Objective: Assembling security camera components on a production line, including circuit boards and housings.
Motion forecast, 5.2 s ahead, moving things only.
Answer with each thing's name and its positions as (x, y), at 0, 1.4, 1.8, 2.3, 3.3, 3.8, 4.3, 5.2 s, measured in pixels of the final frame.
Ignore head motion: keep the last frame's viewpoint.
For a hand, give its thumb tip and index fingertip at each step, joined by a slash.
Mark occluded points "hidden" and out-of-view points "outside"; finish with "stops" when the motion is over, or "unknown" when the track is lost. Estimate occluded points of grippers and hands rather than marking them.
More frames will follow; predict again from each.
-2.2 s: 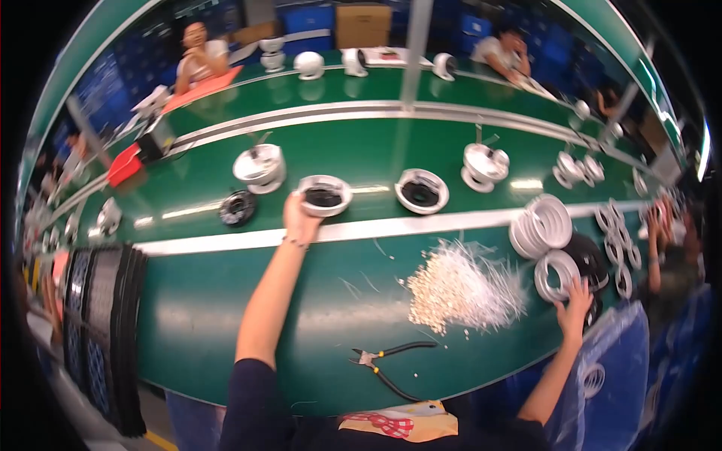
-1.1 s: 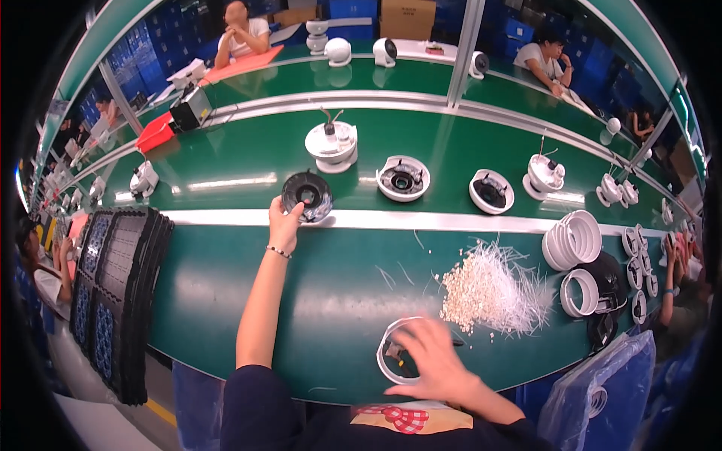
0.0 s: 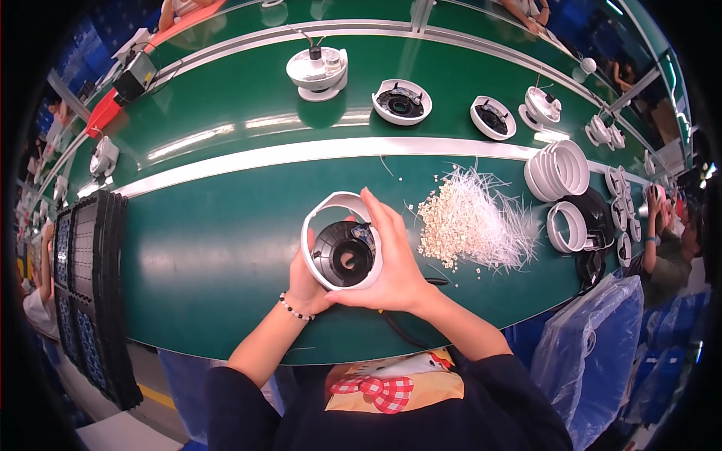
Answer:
yellow and black cutting pliers: (393, 316) (393, 316) (393, 316) (377, 306) (518, 221) (513, 191) (501, 188) (444, 308)
black disc with circuit board: (344, 255) (303, 241) (336, 192) (263, 104) (355, 82) stops
white plastic housing ring: (341, 241) (302, 238) (337, 187) (263, 107) (355, 82) stops
white camera body with wires: (317, 71) (317, 71) (317, 71) (317, 71) (467, 134) (472, 171) (467, 175) (437, 81)
left hand: (306, 225)/(355, 222) (269, 237)/(315, 215) (284, 177)/(314, 166) (243, 106)/(244, 107) (410, 169)/(413, 133) (395, 202)/(404, 155) (396, 208)/(409, 156) (436, 92)/(435, 92)
right hand: (335, 295)/(372, 192) (302, 296)/(327, 207) (332, 304)/(379, 218) (407, 344)/(398, 296) (515, 258)/(539, 220) (516, 225)/(529, 187) (506, 221)/(518, 187) (429, 326)/(441, 293)

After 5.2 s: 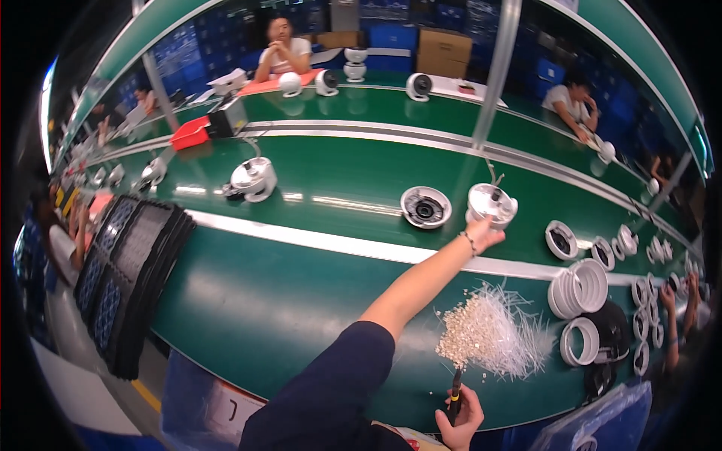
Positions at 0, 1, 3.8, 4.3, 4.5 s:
yellow and black cutting pliers: (455, 397) (435, 407) hidden (278, 243) (374, 266)
white camera body with wires: (492, 205) (577, 230) stops
left hand: (491, 214)/(491, 213) (380, 353)/(390, 346) (138, 413)/(110, 400) (288, 270)/(309, 227) (389, 271)/(408, 263)
right hand: (438, 410)/(456, 386) (421, 426)/(436, 390) (329, 393)/(316, 378) (387, 397)/(380, 373) (412, 371)/(457, 315)

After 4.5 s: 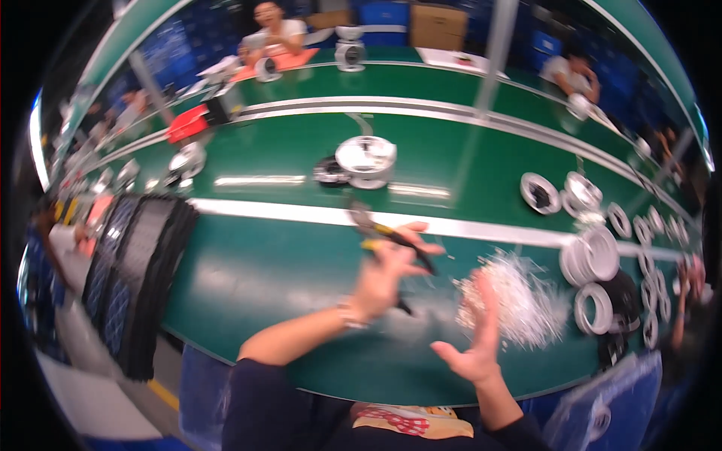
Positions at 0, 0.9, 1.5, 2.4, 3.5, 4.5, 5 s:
yellow and black cutting pliers: (381, 239) (500, 275) (506, 257) (526, 283) (430, 351) stops
white camera body with wires: (365, 160) (381, 160) (430, 214) (466, 202) (530, 193) stops
black disc with circuit board: (331, 171) (331, 171) (331, 171) (331, 171) (411, 184) (336, 260) (339, 265)
white plastic housing ring: (593, 308) (593, 308) (593, 308) (593, 308) (593, 308) (429, 355) (421, 355)
left hand: (397, 243)/(416, 234) (369, 165)/(387, 176) (409, 239)/(415, 209) (442, 232)/(442, 182) (406, 178)/(419, 158) (326, 272)/(321, 255) (330, 280)/(325, 260)
right hand: (428, 349)/(471, 287) (471, 305)/(477, 271) (502, 285)/(528, 251) (515, 305)/(536, 284) (466, 358)/(477, 338) (396, 370)/(412, 378) (403, 388)/(426, 327)

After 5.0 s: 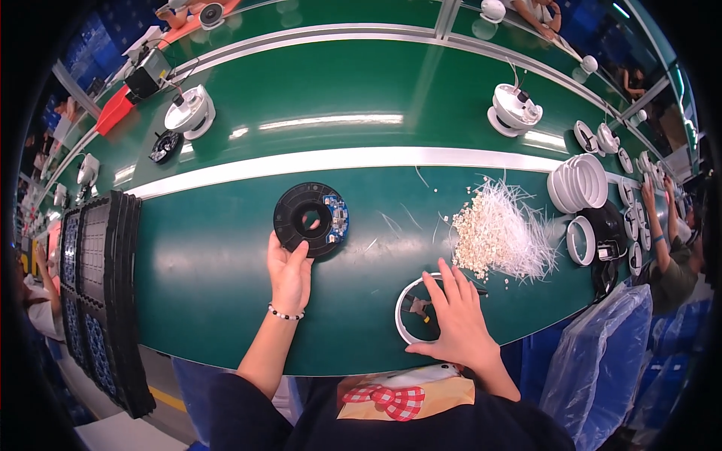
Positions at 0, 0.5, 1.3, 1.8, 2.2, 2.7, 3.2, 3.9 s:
black disc with circuit board: (310, 220) (346, 238) (353, 279) (349, 279) (347, 272) (329, 269) (334, 267) (371, 151)
white plastic housing ring: (430, 310) (392, 266) (367, 274) (354, 281) (351, 273) (331, 271) (335, 266) (372, 152)
left hand: (304, 241)/(292, 218) (347, 266)/(328, 231) (312, 250)/(359, 245) (311, 256)/(355, 248) (309, 252)/(348, 243) (299, 250)/(335, 238) (299, 249)/(343, 238) (341, 130)/(357, 132)
right hand: (415, 347)/(427, 276) (372, 316)/(425, 224) (358, 323)/(389, 236) (338, 332)/(371, 250) (343, 326)/(366, 236) (337, 320)/(330, 227) (327, 309)/(356, 222) (429, 355)/(429, 296)

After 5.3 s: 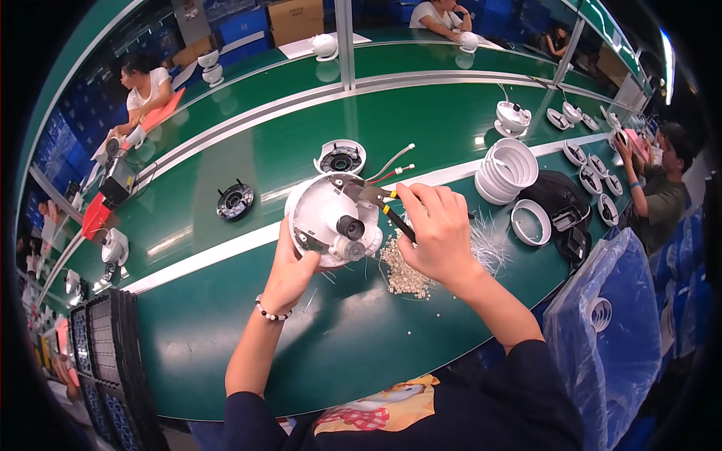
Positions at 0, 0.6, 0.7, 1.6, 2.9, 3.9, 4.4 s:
yellow and black cutting pliers: (389, 203) (388, 206) (389, 208) (424, 241) (359, 360) stops
white camera body with wires: (332, 219) (339, 225) (336, 223) (329, 147) (384, 139) stops
black disc with circuit board: (236, 202) (236, 202) (236, 202) (236, 202) (273, 230) (241, 245) (319, 277)
white plastic housing ring: (530, 222) (530, 222) (530, 222) (530, 222) (533, 221) (357, 343) (345, 280)
left hand: (318, 255)/(308, 207) (323, 256)/(310, 203) (324, 251)/(307, 200) (316, 160)/(328, 165) (240, 249)/(239, 240) (255, 256)/(244, 245) (328, 298)/(315, 272)
right hand: (412, 231)/(406, 189) (413, 226)/(401, 196) (412, 225)/(401, 197) (421, 257)/(427, 231) (524, 237)/(529, 238) (363, 378)/(343, 314) (337, 320)/(366, 237)

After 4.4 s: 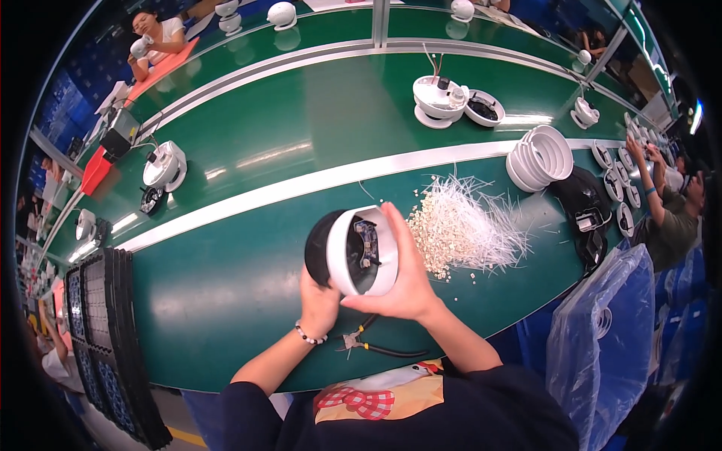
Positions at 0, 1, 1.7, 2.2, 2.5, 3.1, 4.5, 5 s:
yellow and black cutting pliers: (365, 338) (365, 338) (365, 338) (370, 336) (374, 324) (413, 250) (399, 311) (376, 318)
black disc with circuit board: (338, 250) (322, 285) (327, 193) (336, 130) stops
white plastic housing ring: (363, 253) (323, 282) (328, 192) (336, 130) stops
white camera body with wires: (165, 166) (165, 166) (165, 166) (165, 166) (185, 151) (272, 147) (292, 114) (332, 110)
black disc with circuit board: (151, 200) (151, 200) (151, 200) (151, 200) (151, 200) (151, 200) (151, 200) (277, 138)
left hand: (342, 270)/(329, 239) (273, 262)/(327, 251) (287, 182)/(310, 176) (255, 122)/(260, 131) (224, 133)/(239, 138) (279, 191)/(283, 163) (294, 135)/(298, 125) (274, 129)/(276, 138)
right hand: (351, 299)/(395, 207) (328, 325)/(320, 238) (376, 339)/(378, 285) (406, 352)/(389, 310) (406, 340)/(396, 310) (429, 301)/(407, 259) (428, 337)/(391, 321) (395, 342)/(391, 308)

